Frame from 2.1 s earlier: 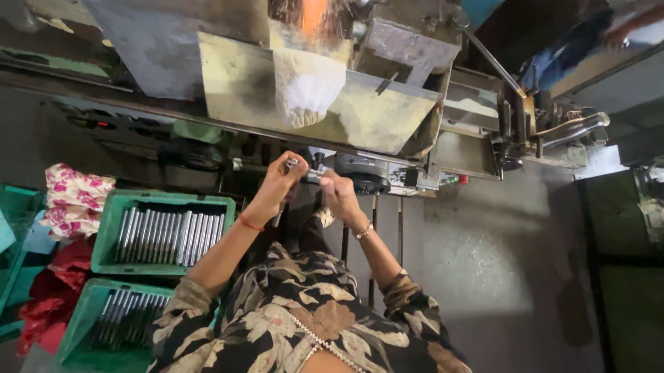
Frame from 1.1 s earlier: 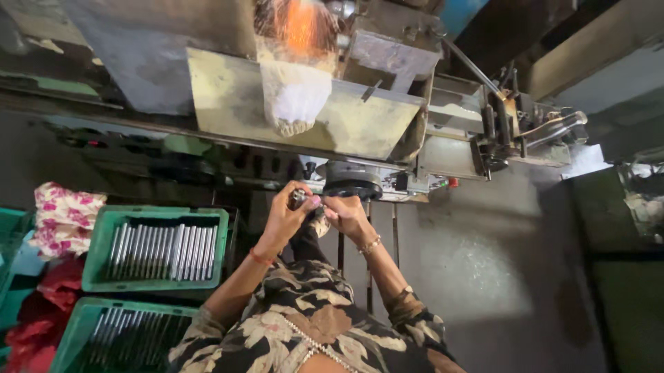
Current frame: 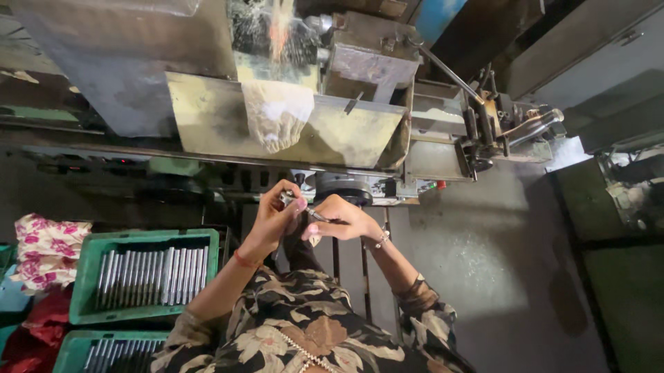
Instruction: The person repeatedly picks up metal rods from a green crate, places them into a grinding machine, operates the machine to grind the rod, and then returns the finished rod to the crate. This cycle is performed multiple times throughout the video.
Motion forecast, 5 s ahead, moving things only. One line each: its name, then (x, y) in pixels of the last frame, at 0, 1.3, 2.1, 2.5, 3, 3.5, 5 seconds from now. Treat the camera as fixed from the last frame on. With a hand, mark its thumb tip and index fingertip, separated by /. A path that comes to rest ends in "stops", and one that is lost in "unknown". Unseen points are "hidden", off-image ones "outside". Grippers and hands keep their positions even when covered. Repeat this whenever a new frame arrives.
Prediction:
steel rod: (283, 205) (301, 32) (296, 36) (293, 26) (300, 10) (294, 6) (286, 3)
metal drive dog clamp: (296, 203) hidden hidden hidden outside (272, 3) (260, 7)
long metal tailstock lever: (452, 75) (447, 54) (445, 58) (444, 64) (446, 60) (444, 59) (451, 75)
left hand: (303, 200)/(298, 200) outside outside outside outside outside outside
right hand: (311, 229)/(307, 236) (477, 59)/(478, 72) (478, 62)/(474, 77) (476, 69)/(472, 83) (480, 56)/(477, 69) (479, 56)/(473, 68) (483, 104)/(478, 115)

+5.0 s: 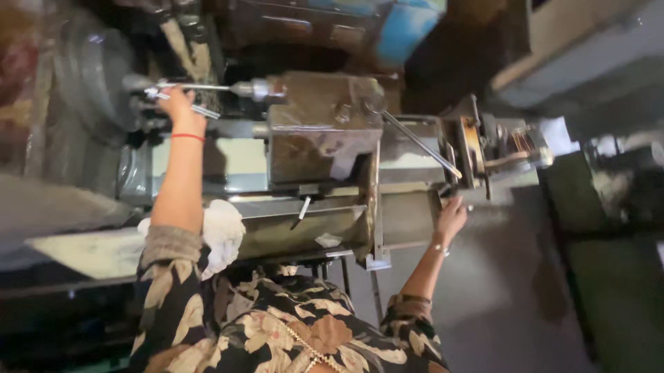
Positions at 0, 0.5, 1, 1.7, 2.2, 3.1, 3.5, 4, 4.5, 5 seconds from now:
steel rod: (185, 104) (142, 213) outside outside outside outside hidden hidden hidden hidden
metal drive dog clamp: (153, 94) (113, 186) outside outside outside outside outside outside outside outside
left hand: (173, 70)/(164, 69) (138, 188)/(138, 200) outside outside outside outside outside outside outside outside
right hand: (459, 194)/(454, 203) (391, 263)/(384, 272) (259, 317)/(259, 318) outside outside outside outside outside outside outside

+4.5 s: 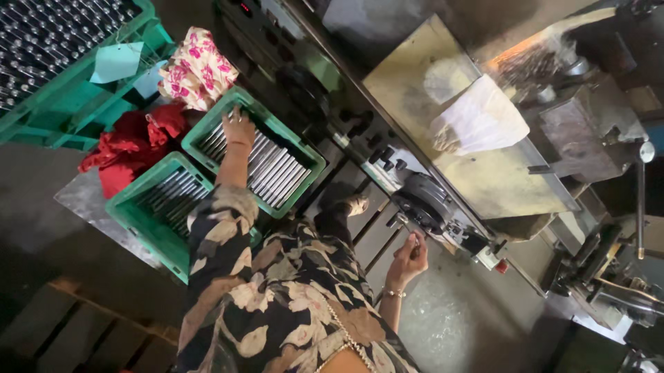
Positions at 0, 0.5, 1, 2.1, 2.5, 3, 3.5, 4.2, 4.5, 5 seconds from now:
steel rod: hidden hidden hidden (366, 204) (378, 244) (377, 230) (429, 232) (503, 191) (540, 168) (594, 128)
metal drive dog clamp: (409, 228) (388, 207) (381, 223) (379, 207) (385, 240) (414, 218) (437, 234) (520, 200) (558, 174) (630, 119)
left hand: (255, 122)/(254, 113) (221, 242)/(200, 224) (226, 251)/(224, 250) (373, 211)/(374, 189) (387, 251)/(392, 232) (417, 218)/(409, 216) (447, 240)/(440, 233) (511, 202)/(505, 199) (550, 178)/(540, 176) (627, 126)/(619, 127)
right hand: (412, 236)/(413, 231) (395, 213)/(395, 207) (385, 225)/(386, 220) (391, 222)/(391, 213) (403, 227)/(391, 240) (412, 237)/(423, 237) (432, 249)/(445, 252) (505, 230)/(497, 233) (545, 202)/(530, 209) (625, 173)/(630, 186)

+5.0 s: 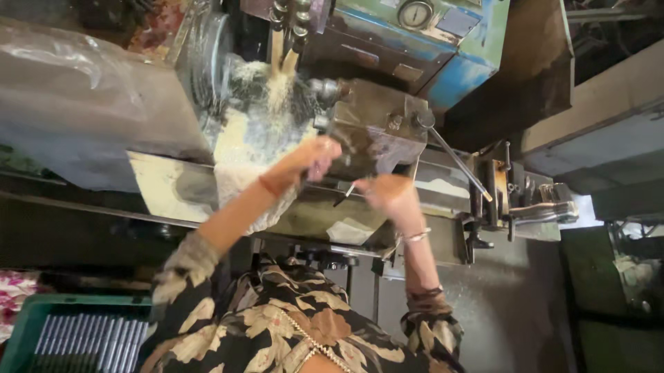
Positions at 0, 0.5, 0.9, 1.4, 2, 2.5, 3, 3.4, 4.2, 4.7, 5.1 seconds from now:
steel rod: hidden hidden (278, 70) (283, 78) (289, 83) (273, 76) (276, 83) (272, 91) (97, 303) outside outside
steel rod: (310, 169) (286, 105) (284, 107) (288, 103) (295, 86) (279, 78) (281, 82) (278, 75) (278, 75) hidden hidden
metal drive dog clamp: hidden hidden (257, 63) (265, 65) (269, 69) (252, 70) (253, 77) (260, 64) (98, 293) outside outside
metal drive dog clamp: (326, 148) hidden hidden hidden (276, 73) (256, 71) (257, 76) (254, 65) (254, 65) hidden hidden
left hand: (336, 150)/(334, 151) (287, 64)/(276, 62) (283, 65)/(278, 62) (288, 63)/(282, 60) (296, 69)/(281, 61) (279, 63)/(258, 57) (279, 67)/(257, 66) (285, 74)/(275, 86) (117, 291)/(97, 295) (50, 367)/(50, 370) outside
right hand: (367, 185)/(380, 192) (482, 160)/(481, 177) (485, 163)/(480, 176) (485, 166)/(481, 178) (486, 166)/(483, 178) (487, 164)/(484, 175) (487, 179)/(480, 185) (401, 264)/(393, 265) (233, 279)/(229, 282) outside outside

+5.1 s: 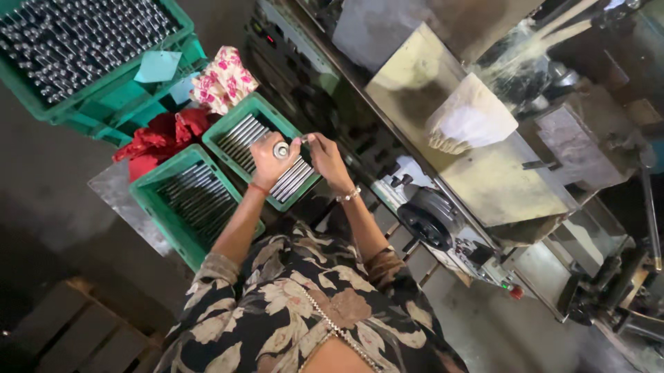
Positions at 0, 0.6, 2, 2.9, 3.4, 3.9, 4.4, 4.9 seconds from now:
steel rod: hidden hidden hidden (355, 178) (340, 181) (315, 204) (331, 192) (325, 210)
metal drive dog clamp: (288, 148) (305, 112) (372, 197) (367, 178) (351, 180) (339, 177) (343, 189) (351, 186)
left hand: (297, 136)/(284, 148) (298, 148)/(297, 151) (235, 209)/(232, 218) (362, 180)/(364, 167) (357, 190)/(352, 179) (348, 180)/(344, 179) (357, 194)/(349, 190) (363, 194)/(357, 193)
right hand: (310, 132)/(300, 140) (325, 122)/(321, 117) (385, 208)/(382, 203) (382, 192)/(379, 185) (372, 184)/(366, 198) (357, 187)/(360, 182) (362, 203)/(363, 195) (366, 199)/(369, 193)

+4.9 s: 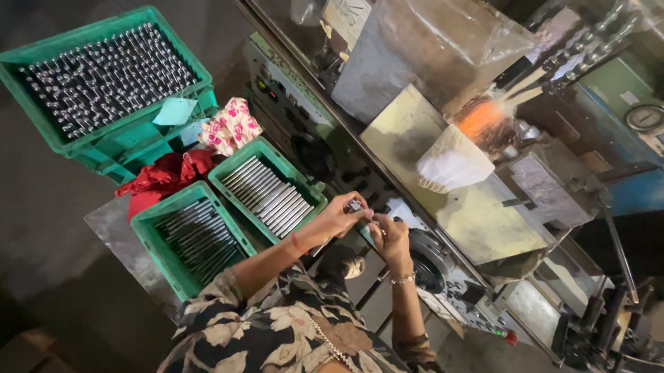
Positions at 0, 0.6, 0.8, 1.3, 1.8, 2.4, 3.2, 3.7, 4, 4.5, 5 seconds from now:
steel rod: (336, 228) (347, 219) (347, 220) (330, 237) (412, 184) (486, 136) (511, 120) (515, 114) (515, 120) (532, 105) (518, 100)
metal drive dog clamp: (358, 209) (362, 214) (362, 215) (351, 213) (429, 167) (503, 123) hidden hidden hidden (525, 89) (508, 85)
long metal tailstock lever: (620, 255) (620, 255) (620, 255) (620, 255) (629, 238) (638, 218) (619, 235) stops
left hand: (371, 213)/(365, 213) (371, 215)/(368, 215) (372, 214)/(367, 215) (356, 214)/(353, 215) (316, 194)/(310, 187) (509, 130)/(505, 132) (528, 92)/(519, 92) (529, 91)/(525, 85) (533, 96)/(525, 92) (543, 94)/(528, 86) (527, 89)/(508, 80)
right hand: (370, 222)/(372, 218) (371, 241)/(367, 245) (372, 238)/(367, 246) (358, 229)/(368, 237) (428, 222)/(437, 232) (655, 229)/(651, 242) (657, 253)/(643, 272) (659, 255)/(642, 273) (659, 255)/(643, 272) outside/(655, 270) outside/(654, 270)

